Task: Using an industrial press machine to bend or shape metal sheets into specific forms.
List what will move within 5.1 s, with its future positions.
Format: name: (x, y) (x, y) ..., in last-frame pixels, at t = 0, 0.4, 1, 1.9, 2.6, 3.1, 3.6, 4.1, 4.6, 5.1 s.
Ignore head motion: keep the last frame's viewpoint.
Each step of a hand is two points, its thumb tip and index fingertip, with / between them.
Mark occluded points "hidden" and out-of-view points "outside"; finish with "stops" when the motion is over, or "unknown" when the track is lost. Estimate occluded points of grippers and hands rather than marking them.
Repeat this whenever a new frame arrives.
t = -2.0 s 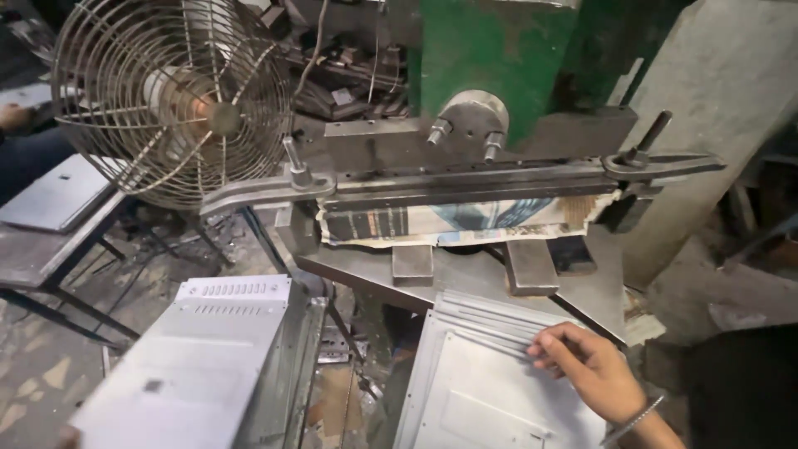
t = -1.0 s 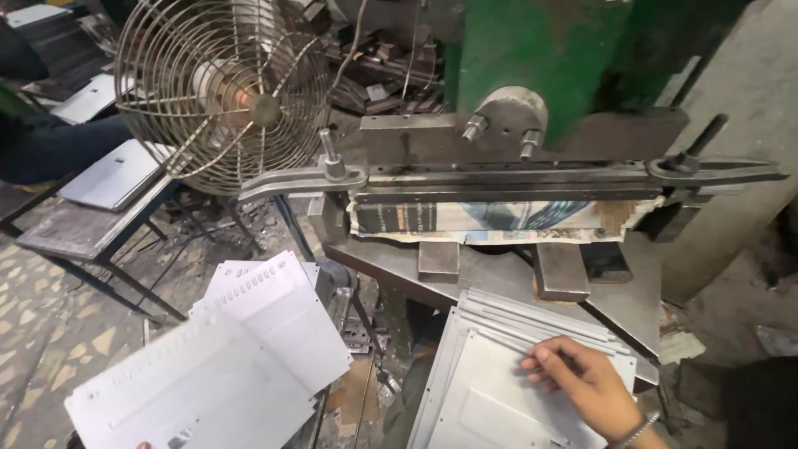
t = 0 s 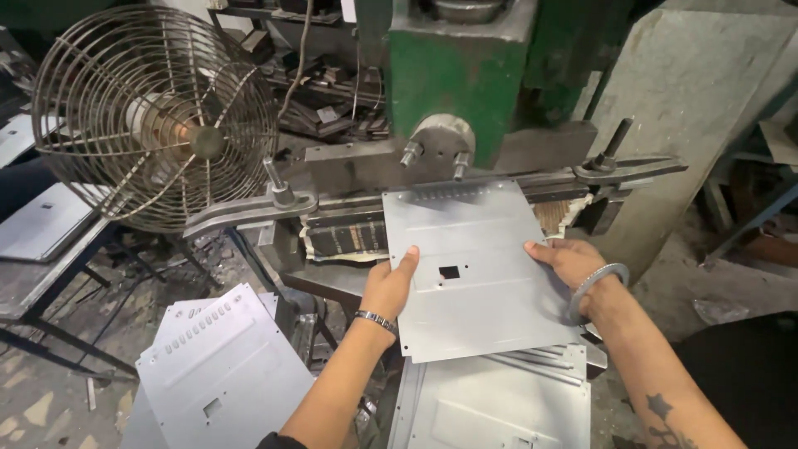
grey louvered metal sheet: (476, 268) (476, 266) (452, 375) (477, 267) (475, 281) (471, 410) stops
grey louvered metal sheet: (227, 380) (227, 380) (227, 380) (227, 380) (227, 380) (297, 350) (380, 313) (477, 271) (479, 266) (471, 267)
left hand: (415, 249)/(428, 264) (423, 284)/(425, 280) (387, 308)/(337, 260) (401, 245)/(409, 248) (403, 294)/(403, 290) unknown
right hand: (530, 244)/(533, 250) (523, 243)/(546, 227) (488, 381)/(484, 370) (520, 247)/(509, 253) (546, 278)/(540, 276) (599, 342)/(587, 346) (499, 352)/(478, 359) (527, 259)/(520, 269) (527, 256)/(521, 266) (526, 252)/(532, 249)

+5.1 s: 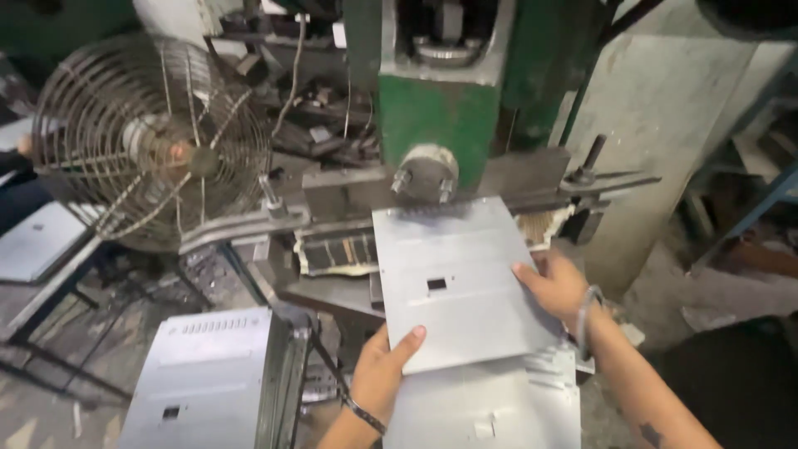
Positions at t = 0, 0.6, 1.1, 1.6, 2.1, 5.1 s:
grey louvered metal sheet: (461, 282) (430, 435) (468, 275) (468, 275) (472, 285) (470, 441)
grey louvered metal sheet: (199, 394) (199, 394) (199, 394) (199, 394) (199, 394) (194, 410)
left hand: (414, 324)/(422, 320) (356, 432)/(372, 397) (408, 296)/(420, 301) (406, 292)/(418, 294) (405, 305)/(409, 298) outside/(149, 443)
right hand: (518, 266)/(524, 263) (489, 431)/(494, 407) (526, 272)/(530, 277) (525, 271)/(547, 271) (536, 278)/(529, 283) (483, 395)/(472, 407)

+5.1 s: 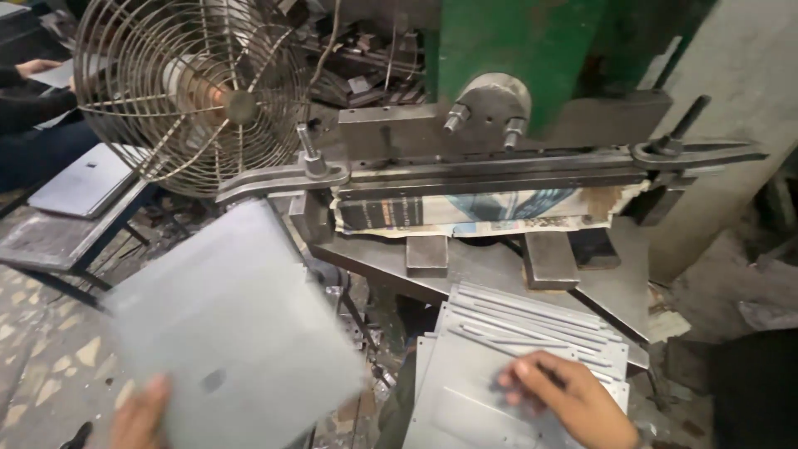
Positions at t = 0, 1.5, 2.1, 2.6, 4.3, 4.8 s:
grey louvered metal sheet: (234, 349) (526, 256) (514, 426) (528, 267) (536, 417) (536, 417)
grey louvered metal sheet: hidden (243, 370) (243, 370) (243, 370) (244, 359) (349, 321)
left hand: (194, 402)/(195, 375) (444, 228)/(448, 232) (441, 368)/(443, 339) (442, 237)/(438, 246) (316, 370)/(312, 345) unknown
right hand: (524, 367)/(509, 377) (566, 236)/(570, 239) (503, 379)/(504, 327) (564, 225)/(562, 238) (652, 305)/(637, 310) (552, 320)/(532, 327)

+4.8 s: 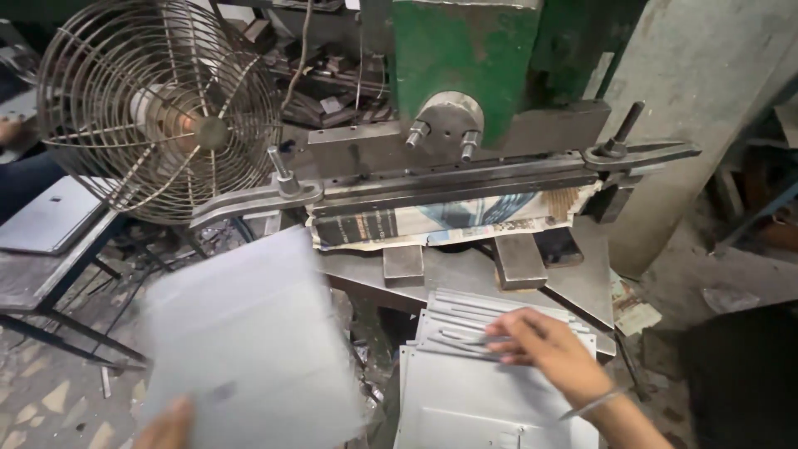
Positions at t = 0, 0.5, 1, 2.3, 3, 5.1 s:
grey louvered metal sheet: (316, 337) (476, 259) (481, 259) (452, 382) (482, 252) (462, 405)
right hand: (515, 317)/(498, 325) (538, 250)/(534, 260) (537, 250)/(537, 259) (480, 362)/(480, 355) (528, 213)/(517, 224) (500, 380)/(488, 384)

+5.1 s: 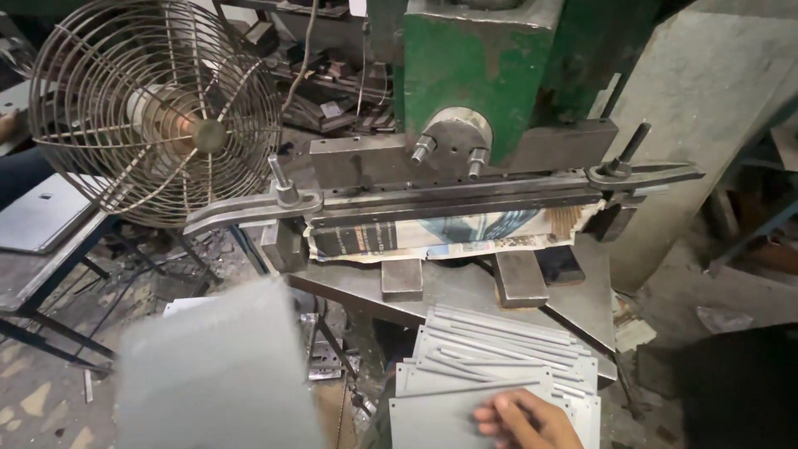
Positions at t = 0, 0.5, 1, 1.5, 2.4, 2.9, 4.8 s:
grey louvered metal sheet: hidden (484, 272) (490, 274) (497, 310) (487, 277) (489, 270) (488, 433)
right hand: (506, 399)/(492, 402) (549, 263)/(538, 270) (548, 262)/(540, 270) (508, 272)/(529, 216) (538, 247)/(547, 246) (538, 242)/(554, 239) (512, 348)/(488, 360)

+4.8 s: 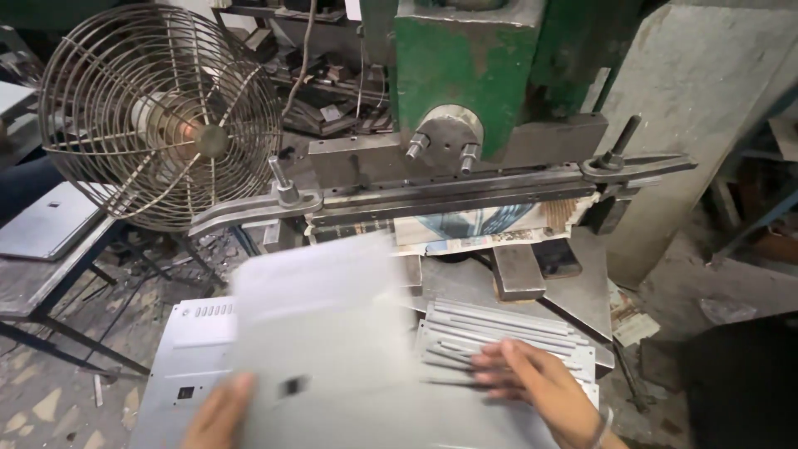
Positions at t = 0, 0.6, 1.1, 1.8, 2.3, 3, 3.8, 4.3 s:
grey louvered metal sheet: hidden (488, 270) (485, 273) (446, 416) (487, 269) (488, 268) (480, 357) (480, 357)
right hand: (512, 342)/(489, 354) (544, 250)/(543, 257) (541, 252)/(541, 257) (468, 400)/(472, 363) (535, 239)/(535, 249) (532, 236)/(540, 242) (594, 327)/(589, 322) (613, 347)/(598, 355)

